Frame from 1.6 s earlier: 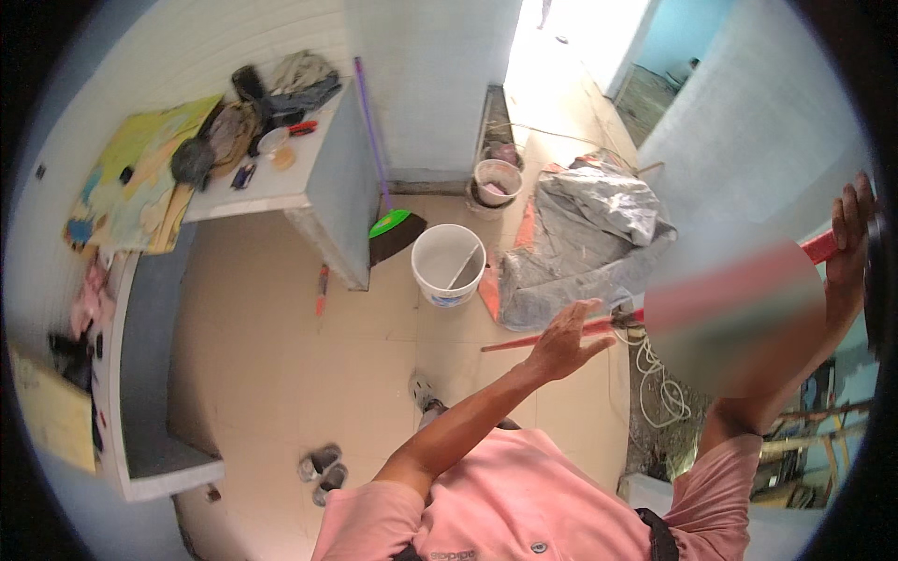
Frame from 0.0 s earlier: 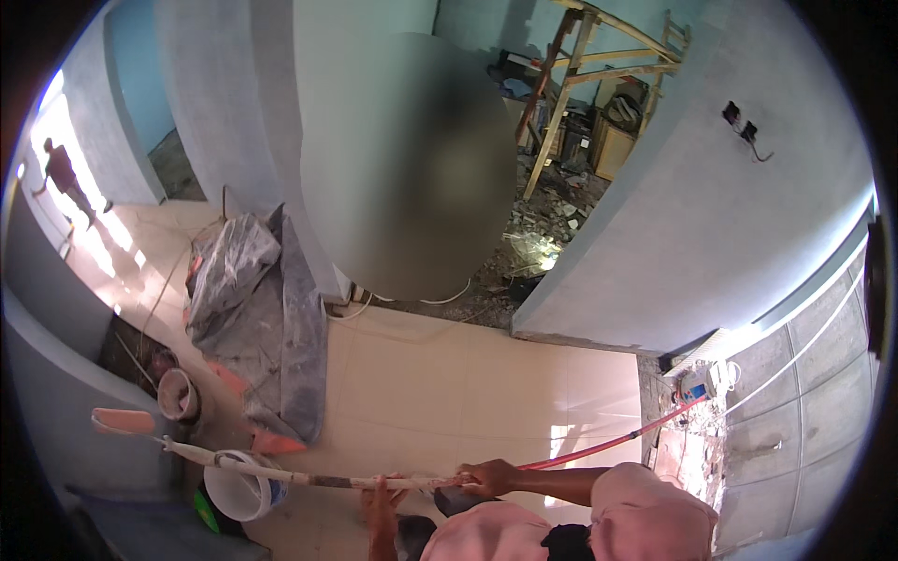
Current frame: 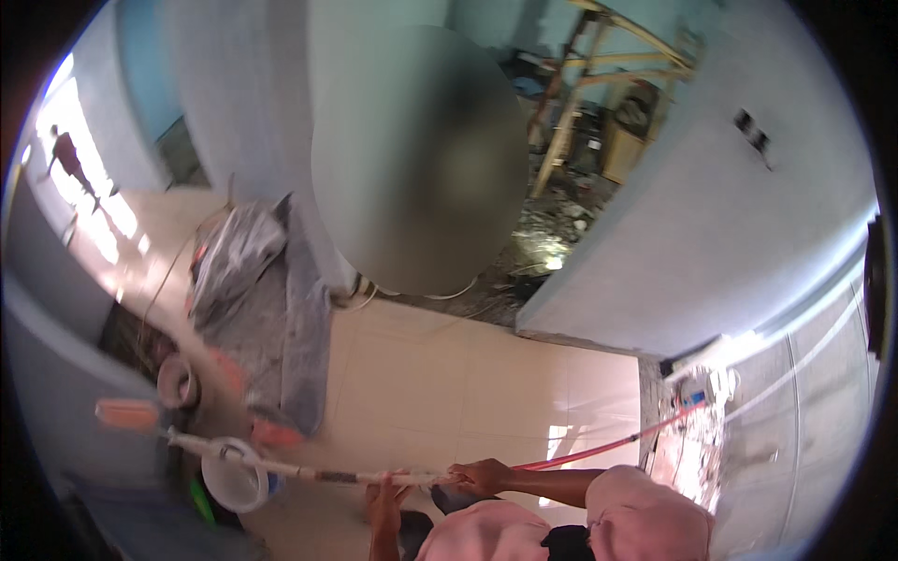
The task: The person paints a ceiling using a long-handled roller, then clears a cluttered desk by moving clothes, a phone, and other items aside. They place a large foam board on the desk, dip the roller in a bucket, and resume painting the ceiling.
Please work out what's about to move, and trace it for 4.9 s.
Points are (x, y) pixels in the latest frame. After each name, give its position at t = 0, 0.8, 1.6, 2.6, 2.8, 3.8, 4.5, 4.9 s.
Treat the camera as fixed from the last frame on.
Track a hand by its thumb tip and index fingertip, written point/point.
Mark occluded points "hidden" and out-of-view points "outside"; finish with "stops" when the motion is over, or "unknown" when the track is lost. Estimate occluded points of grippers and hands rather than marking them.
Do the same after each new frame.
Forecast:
long-handled paint roller: (421, 478) (380, 483) (394, 482) (363, 505) (363, 505) hidden hidden hidden
left hand: (386, 470)/(391, 467) (340, 478)/(347, 480) (361, 493)/(364, 495) outside outside outside unknown
right hand: (461, 485)/(461, 472) (457, 480)/(459, 473) (451, 479)/(449, 472) (436, 500)/(441, 491) (411, 524)/(417, 512) outside unknown

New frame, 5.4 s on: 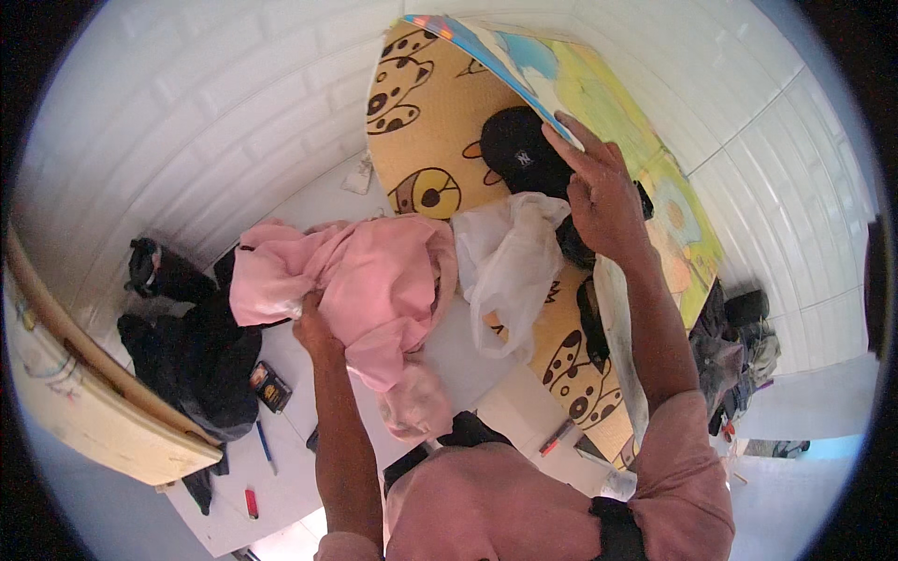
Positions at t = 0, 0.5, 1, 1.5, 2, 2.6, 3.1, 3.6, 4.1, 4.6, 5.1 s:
green and blue cartoon foam mat: (617, 182) (581, 153) (572, 143) (593, 156) (625, 168) (577, 168) (561, 193) stops
pink hoodie: (358, 280) (291, 270) (351, 268) (368, 304) (373, 195) (418, 162) (377, 183) stops
black smartphone: (237, 256) (237, 256) (237, 256) (237, 256) (237, 256) (237, 256) (237, 256) (240, 260) (275, 261) (306, 270) (349, 281)
dark navy garment: (196, 372) (196, 372) (196, 372) (196, 372) (196, 372) (196, 372) (196, 372) (196, 372) (192, 363) (222, 364) (252, 371)
black bag with buckle strap: (224, 309) (224, 309) (224, 309) (224, 309) (224, 309) (224, 309) (224, 309) (224, 309) (224, 309) (224, 309) (291, 300)
left hand: (318, 291)/(319, 288) (337, 282)/(322, 279) (411, 269)/(389, 260) (419, 363)/(401, 352) (439, 284)/(420, 260) (444, 169)/(416, 157) (285, 322)/(261, 311) (240, 361)/(179, 385) (215, 369)/(191, 381) (255, 364)/(231, 370) (290, 376)/(267, 367)
right hand: (586, 184)/(552, 130) (585, 158)/(539, 110) (581, 164)/(540, 119) (577, 164)/(539, 119) (592, 151)/(555, 98) (523, 188)/(493, 151) (326, 286)/(300, 248) (266, 276)/(249, 230) (276, 273)/(288, 240) (301, 260)/(316, 261) (346, 260)/(362, 262)

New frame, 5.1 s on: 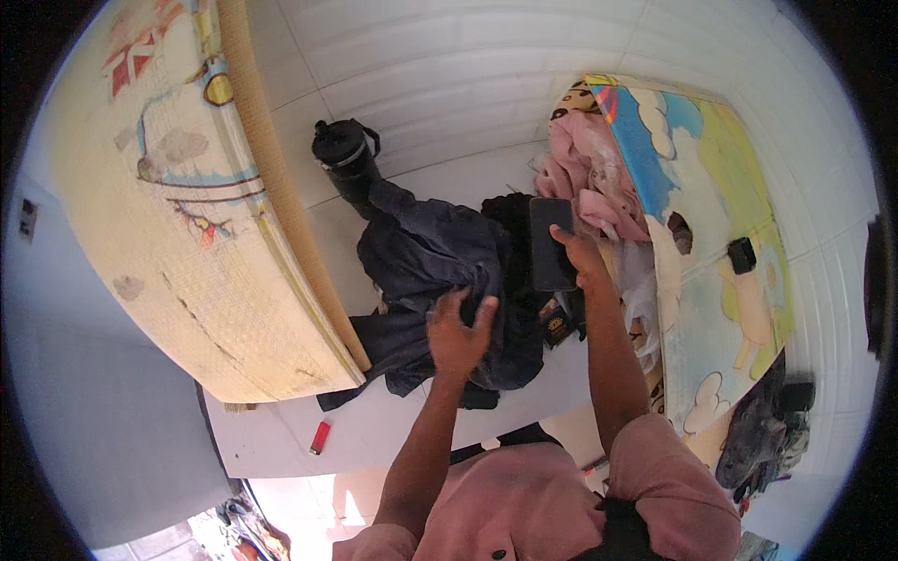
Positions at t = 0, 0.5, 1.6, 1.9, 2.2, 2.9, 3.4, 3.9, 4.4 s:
black smartphone: (553, 244) (566, 269) hidden hidden hidden (664, 236) (673, 233) (688, 228) (688, 228)
dark navy garment: (442, 288) (442, 290) (578, 228) (584, 232) stops
black tumbler bottle: (348, 161) (348, 161) (348, 161) (348, 161) (348, 161) (348, 161) (344, 159) (490, 126) (493, 119)
left hand: (488, 303)/(456, 289) (403, 247)/(372, 253) (562, 176)/(531, 164) (591, 180)/(539, 143) (598, 180)/(557, 138) (504, 161)/(465, 148) (394, 167)/(343, 184) (517, 158)/(472, 139) (516, 154)/(493, 132)
right hand: (553, 226)/(555, 233) (564, 249)/(558, 261) (658, 226)/(654, 230) (641, 227)/(641, 230) (644, 229)/(646, 232) (634, 249)/(641, 248) (647, 261)/(642, 266) (625, 286)/(647, 283) (567, 330)/(593, 301)

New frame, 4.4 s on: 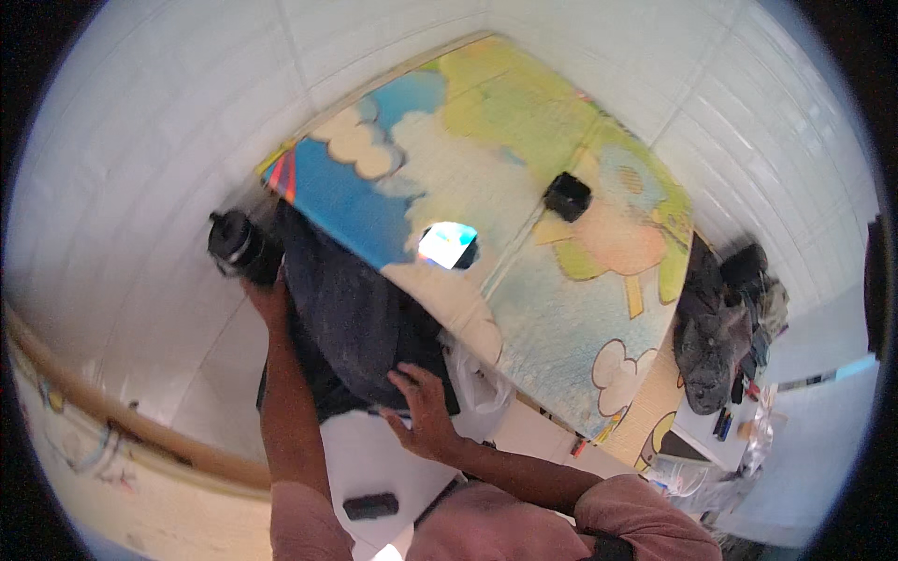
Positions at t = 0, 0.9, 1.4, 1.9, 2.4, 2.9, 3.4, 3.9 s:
green and blue cartoon foam mat: (512, 217) (512, 217) (512, 217) (512, 217) (512, 217) (512, 217) (570, 213) (596, 195)
black tumbler bottle: (246, 248) (254, 230) stops
small black case: (370, 506) (392, 448) (537, 417) hidden hidden hidden hidden hidden
left hand: (278, 268)/(252, 259) outside (255, 536)/(255, 530) (219, 532)/(214, 543) (208, 456)/(192, 461) (389, 449)/(372, 432) (647, 397)/(668, 352) (690, 304)/(698, 268)
right hand: (384, 415)/(395, 374) (412, 455)/(400, 420) (531, 430)/(549, 401) (531, 383)/(543, 367) (497, 436)/(515, 410) (668, 422)/(696, 426) (724, 375)/(712, 385) (720, 382)/(716, 376)

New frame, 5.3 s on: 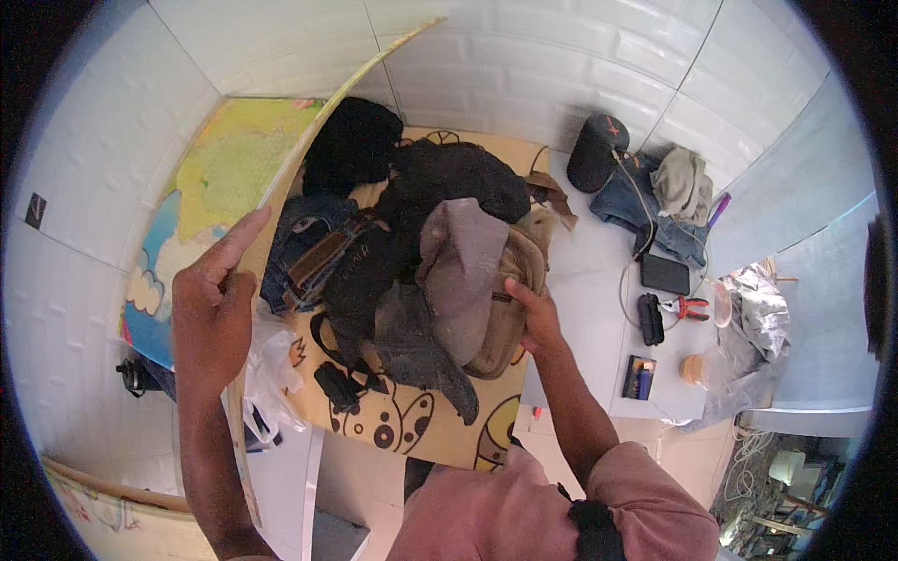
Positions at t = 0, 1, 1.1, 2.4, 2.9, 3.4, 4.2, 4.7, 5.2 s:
green and blue cartoon foam mat: (239, 238) (244, 236) (245, 236) (219, 227) (296, 218) (293, 208) (286, 239) (293, 232) (289, 230)
dark gray cap: (421, 351) (412, 338) (408, 339) (352, 256) hidden hidden hidden hidden hidden
mauve cap: (460, 269) (388, 126) (388, 126) (388, 126) hidden hidden hidden hidden hidden
tan and black shoulder bag: (511, 297) (459, 175) stops
black smartphone: (665, 275) (665, 275) (665, 275) (665, 275) (665, 275) (649, 273) (630, 272) (429, 307) (441, 303)
white charging cable: (645, 224) (645, 224) (645, 224) (645, 224) (645, 224) (645, 224) (645, 224) (645, 224) (632, 161)
left hand: (238, 282)/(260, 212) (257, 285)/(282, 221) (255, 284)/(279, 220) (235, 296)/(254, 228) (400, 331)/(416, 289) (412, 339)/(413, 302) (399, 350)/(403, 301) (391, 352)/(388, 299) (401, 348)/(405, 302)
right hand: (514, 278)/(510, 262) (418, 375)/(448, 303) (417, 376)/(443, 309) (368, 262)/(376, 252) (498, 297)/(506, 290) (659, 296)/(660, 260) (632, 306)/(639, 248) (436, 320)/(411, 291) (621, 173)/(630, 174)

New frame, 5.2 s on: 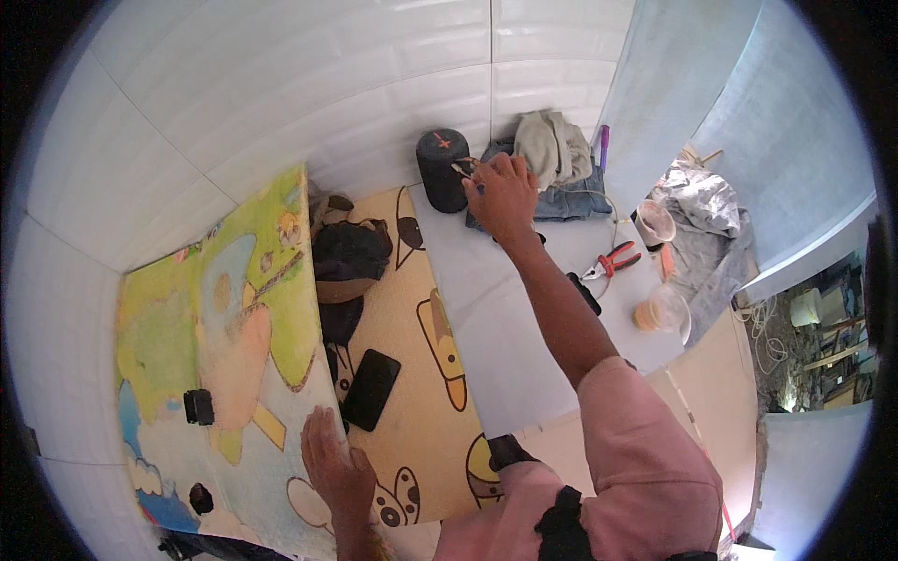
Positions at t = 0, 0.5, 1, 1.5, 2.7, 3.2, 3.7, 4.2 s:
green and blue cartoon foam mat: (224, 379) (230, 376) (229, 368) (236, 354) (243, 367) (239, 371) (236, 377) (232, 388)
small black case: (585, 293) (585, 293) (585, 293) (585, 293) (562, 273) (518, 226) (501, 231) (465, 245)
small black case: (526, 236) (526, 236) (526, 236) (526, 236) (526, 236) (526, 236) (502, 240) (468, 256)
white charging cable: (470, 168) (524, 216) (529, 223) (536, 245) (536, 272) stops
left hand: (347, 449)/(327, 413) (348, 452)/(328, 415) (347, 451)/(326, 414) (345, 442)/(322, 413) (348, 446)/(325, 411) (348, 447)/(327, 411) (349, 447)/(328, 411) (335, 454)/(310, 421)
right hand: (470, 182)/(480, 178) (464, 180)/(472, 154) (455, 167)/(465, 165) (451, 167)/(458, 166) (557, 287)/(561, 253) (518, 232)/(516, 215) (505, 257)/(498, 214) (463, 263)/(462, 223)

